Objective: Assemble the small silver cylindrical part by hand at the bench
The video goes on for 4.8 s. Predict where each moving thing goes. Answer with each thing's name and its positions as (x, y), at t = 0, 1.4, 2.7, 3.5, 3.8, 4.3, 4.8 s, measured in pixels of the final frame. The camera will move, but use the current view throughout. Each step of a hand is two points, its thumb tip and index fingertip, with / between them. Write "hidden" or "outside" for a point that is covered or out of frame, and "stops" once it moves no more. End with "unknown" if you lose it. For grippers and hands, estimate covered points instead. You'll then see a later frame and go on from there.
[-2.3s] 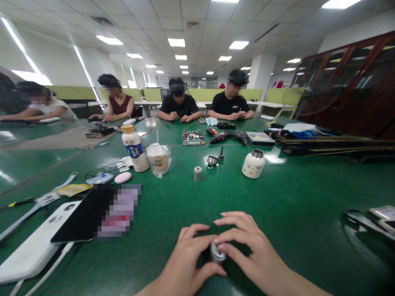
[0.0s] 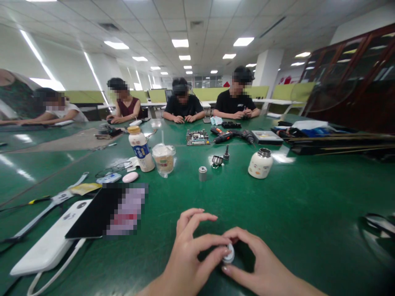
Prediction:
left hand: (222, 247)/(231, 246) (223, 263)/(225, 244) (227, 265)/(226, 243) (226, 265)/(225, 245) (228, 267)/(227, 243) (231, 274)/(228, 244) (185, 198)/(209, 209)
right hand: (226, 267)/(221, 248) (230, 265)/(220, 247) (249, 263)/(238, 267) (240, 284)/(233, 285) (242, 249)/(239, 248) (236, 248)/(244, 230) (241, 223)/(239, 208)

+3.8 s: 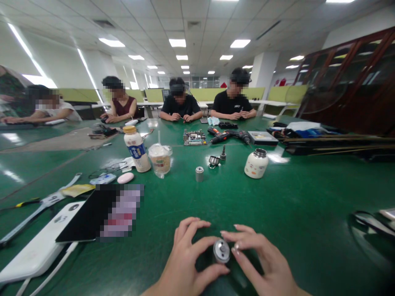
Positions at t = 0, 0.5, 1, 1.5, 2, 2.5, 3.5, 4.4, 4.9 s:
tiny dark metal gear: hidden hidden hidden hidden (218, 246) (234, 211) (234, 211) (234, 211) hidden
left hand: (224, 267)/(223, 242) (227, 274)/(224, 244) (182, 198)/(206, 209) (179, 196)/(205, 206) (179, 194)/(207, 206) (187, 199)/(207, 206) (199, 232)/(201, 213) (170, 191)/(199, 196) (170, 192)/(203, 201)
right hand: (238, 248)/(234, 248) (232, 247)/(240, 230) (237, 222)/(236, 207) (223, 247)/(215, 238) (219, 248)/(216, 249) (250, 193)/(236, 189) (251, 198)/(249, 185) (239, 213)/(236, 195) (227, 225)/(221, 222)

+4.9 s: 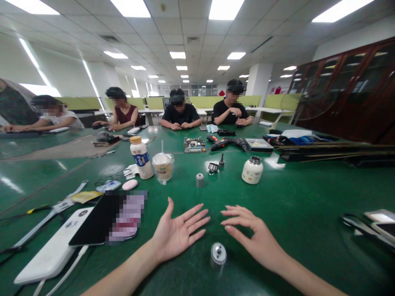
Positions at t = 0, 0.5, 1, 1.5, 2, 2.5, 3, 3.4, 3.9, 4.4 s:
left hand: (173, 198)/(203, 206) (173, 197)/(203, 206) (188, 220)/(206, 210) (188, 230)/(206, 212) (205, 246)/(213, 229) (201, 223)/(202, 214) (218, 252)/(228, 232) (224, 249)/(224, 247) (197, 227)/(197, 224) (219, 255)/(221, 249)
right hand: (225, 227)/(220, 225) (219, 254)/(213, 250) (232, 257)/(220, 221) (257, 198)/(254, 202) (237, 229)/(231, 209) (249, 200)/(239, 190) (234, 236)/(228, 209) (225, 272)/(215, 230) (223, 275)/(214, 246) (223, 269)/(216, 247)

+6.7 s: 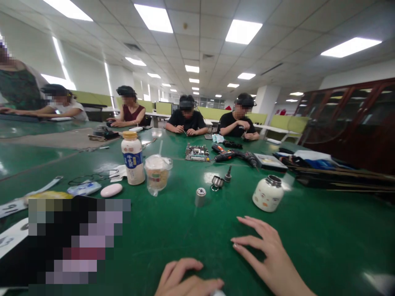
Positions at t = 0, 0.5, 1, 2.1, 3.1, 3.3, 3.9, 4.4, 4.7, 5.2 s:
small silver cylindrical motor: hidden hidden outside (218, 274) (218, 272) (219, 271) (216, 270) (215, 274) stops
right hand: (238, 245)/(233, 241) (228, 285)/(219, 278) (221, 295)/(216, 294) outside/(210, 265) outside/(210, 265) outside/(210, 265) outside/(208, 276) (233, 264)/(226, 230) (225, 267)/(222, 233) (236, 259)/(226, 231)

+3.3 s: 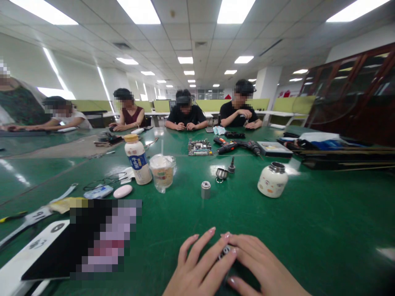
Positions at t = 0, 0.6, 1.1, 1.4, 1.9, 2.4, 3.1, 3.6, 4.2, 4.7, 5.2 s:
left hand: (222, 274)/(235, 252) (228, 281)/(240, 266) (224, 283)/(242, 270) (223, 283)/(242, 269) (221, 277)/(243, 269) (221, 277)/(245, 270) (223, 282)/(241, 268) (228, 258)/(235, 252) (209, 231)/(214, 231) (224, 258)/(227, 233) (230, 279)/(231, 253)
right hand: (231, 281)/(220, 251) (235, 287)/(217, 260) (241, 248)/(232, 218) (234, 251)/(229, 222) (243, 243)/(232, 219) (239, 232)/(235, 229) (234, 251)/(226, 250) (233, 276)/(222, 251) (227, 278)/(225, 257) (234, 277)/(225, 249) (236, 260)/(229, 250)

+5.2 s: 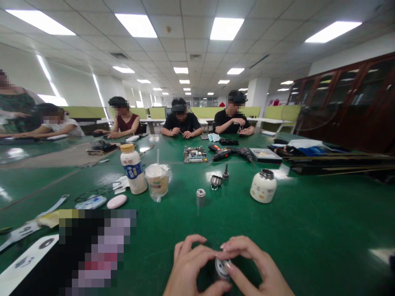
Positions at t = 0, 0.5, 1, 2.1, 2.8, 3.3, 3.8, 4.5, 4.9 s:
left hand: (224, 287)/(225, 260) (226, 289)/(223, 261) (228, 291)/(225, 260) (225, 269)/(230, 264) (209, 243)/(216, 240) (218, 266)/(232, 255) (230, 293)/(226, 262) (231, 295)/(224, 261) (231, 294)/(223, 263)
right hand: (229, 266)/(222, 256) (235, 226)/(236, 225) (225, 258)/(228, 262) outside/(221, 272) outside/(222, 272) (219, 295)/(223, 272) (224, 263)/(217, 265) (222, 262)/(218, 263) (236, 230)/(232, 227)

